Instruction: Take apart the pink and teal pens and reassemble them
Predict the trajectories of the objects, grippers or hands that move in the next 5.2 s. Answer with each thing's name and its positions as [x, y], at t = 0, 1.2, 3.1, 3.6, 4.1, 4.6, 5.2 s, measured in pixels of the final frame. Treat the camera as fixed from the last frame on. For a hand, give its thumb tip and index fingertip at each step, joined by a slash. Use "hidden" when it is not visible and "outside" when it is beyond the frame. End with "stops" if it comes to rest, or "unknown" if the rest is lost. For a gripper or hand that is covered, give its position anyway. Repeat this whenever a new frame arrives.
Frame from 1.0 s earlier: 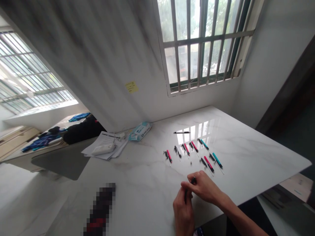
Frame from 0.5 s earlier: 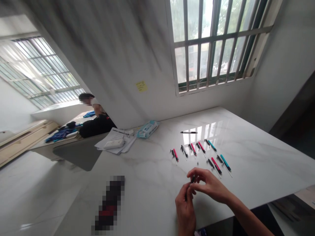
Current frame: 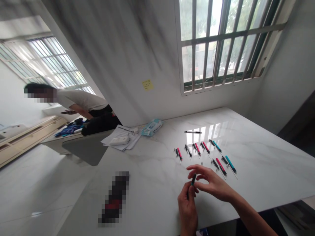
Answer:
teal pen barrel: [190, 186] [189, 184] [192, 200] [187, 188] [198, 165] [197, 165] [200, 163]
black clip section of teal pen: [194, 178] [190, 174] hidden [205, 163] stops
left hand: [192, 186]/[197, 187] [188, 185]/[194, 190] [200, 192]/[198, 189] [195, 179]/[194, 181] [199, 167]/[199, 165] [197, 165]/[199, 164] [202, 162]/[204, 162]
right hand: [194, 184]/[187, 172] [190, 176]/[186, 170] unknown

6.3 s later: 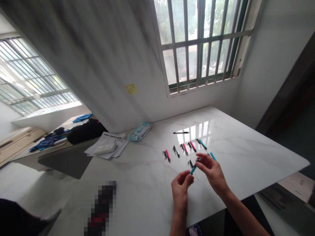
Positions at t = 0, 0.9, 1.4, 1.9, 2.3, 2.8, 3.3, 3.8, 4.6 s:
white and black pen barrel: [181, 132] [181, 132] [181, 132] [181, 132] [181, 132] [183, 131] [175, 142] [181, 189] [180, 189]
black clip section of white pen: [186, 132] [186, 132] [186, 132] [186, 132] [186, 132] [187, 131] [178, 140] hidden hidden
left hand: [191, 174]/[189, 172] [191, 172]/[193, 171] [191, 171]/[193, 168] [189, 169]/[188, 163] [184, 164]/[186, 157] [184, 131]/[184, 129] [174, 143]/[177, 142] [181, 191]/[185, 189] [181, 192]/[185, 189]
right hand: [196, 163]/[196, 156] [200, 173]/[196, 175] [201, 169]/[194, 167] [202, 171]/[195, 168] [214, 178]/[209, 176] [214, 177]/[209, 176] [214, 179]/[211, 177] [178, 177]/[191, 189] [180, 182]/[190, 190]

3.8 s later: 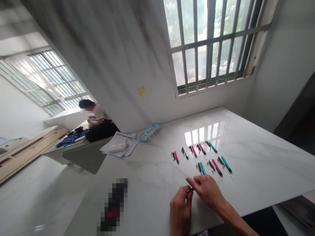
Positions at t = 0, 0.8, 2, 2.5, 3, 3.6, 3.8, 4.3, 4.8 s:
white and black pen barrel: [190, 190] [189, 190] [176, 186] [188, 187] [187, 185] [183, 185] [182, 186] [180, 185] [179, 185]
black clip section of white pen: hidden hidden [177, 179] [193, 182] [192, 179] [186, 178] [185, 179] [182, 178] [181, 178]
left hand: [190, 192]/[194, 190] [190, 193]/[194, 190] [177, 187]/[179, 184] [187, 189]/[191, 189] [186, 188]/[189, 196] [184, 187]/[189, 189] [183, 187]/[188, 189] [180, 187]/[185, 194] [180, 187]/[185, 194]
right hand: [187, 177]/[200, 191] [189, 183]/[199, 192] [190, 164]/[189, 165] [181, 182]/[193, 191] [183, 180]/[194, 185] [185, 182]/[182, 172] [185, 182]/[181, 174] [181, 184]/[177, 175] [180, 185]/[177, 173]

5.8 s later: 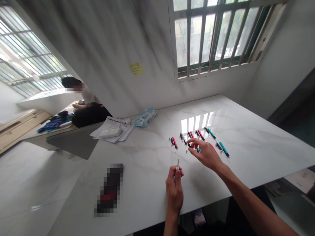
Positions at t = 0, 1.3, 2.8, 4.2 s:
white and black pen barrel: [177, 172] [171, 174] [184, 160] [182, 171]
black clip section of white pen: [190, 146] hidden [187, 152] [187, 152]
ink refill of white pen: [178, 165] [190, 154] [192, 159] [195, 164]
left hand: [178, 170]/[182, 175] [176, 168]/[176, 171] [184, 160]/[187, 158] [176, 166]/[173, 161]
right hand: [189, 148]/[187, 143] [190, 152]/[185, 151] [195, 157]/[192, 158] [197, 158]/[192, 155]

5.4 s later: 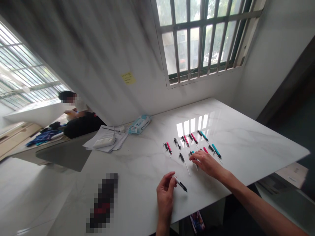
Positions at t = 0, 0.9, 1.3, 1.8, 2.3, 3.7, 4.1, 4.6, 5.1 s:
white and black pen barrel: [180, 184] [189, 176] [191, 161] [187, 163] [185, 163] stops
black clip section of pink pen: [166, 147] [166, 147] [166, 147] [166, 147] [166, 147] [157, 143] stops
left hand: [175, 177]/[175, 174] [185, 183]/[183, 181] [184, 181]/[182, 180] [183, 169]/[184, 168] [182, 167]/[184, 163] [157, 144]/[156, 144] stops
right hand: [193, 160]/[190, 162] [191, 170]/[189, 169] [196, 160]/[196, 159] [193, 166]/[190, 166] [192, 169]/[189, 170] [158, 148]/[152, 141] [165, 146]/[159, 144] [159, 141]/[158, 139] [159, 141]/[158, 141]

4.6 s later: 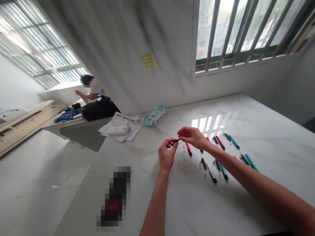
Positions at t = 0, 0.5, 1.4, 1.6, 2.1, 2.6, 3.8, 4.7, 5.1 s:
pink pen barrel: [189, 149] [189, 149] [189, 149] [188, 147] [181, 144] [174, 142] [178, 142] [177, 140] [179, 141]
ink refill of pink pen: [189, 157] [189, 157] [189, 157] [189, 157] [189, 157] [189, 157] [189, 152] [188, 135] [186, 129]
left hand: [177, 142]/[176, 140] [177, 143]/[177, 141] [173, 141]/[171, 137] [173, 140]/[170, 136] [179, 142]/[176, 140] [176, 141]/[172, 138] [182, 144]/[180, 140] [180, 142]/[178, 139] [183, 143]/[181, 140]
right hand: [180, 138]/[178, 136] [180, 139]/[178, 138] [180, 142]/[182, 144] [190, 156]/[179, 138] [186, 152]/[174, 137] [186, 151]/[183, 147] [189, 143]/[187, 145] [186, 132]/[181, 129] [183, 134]/[181, 135]

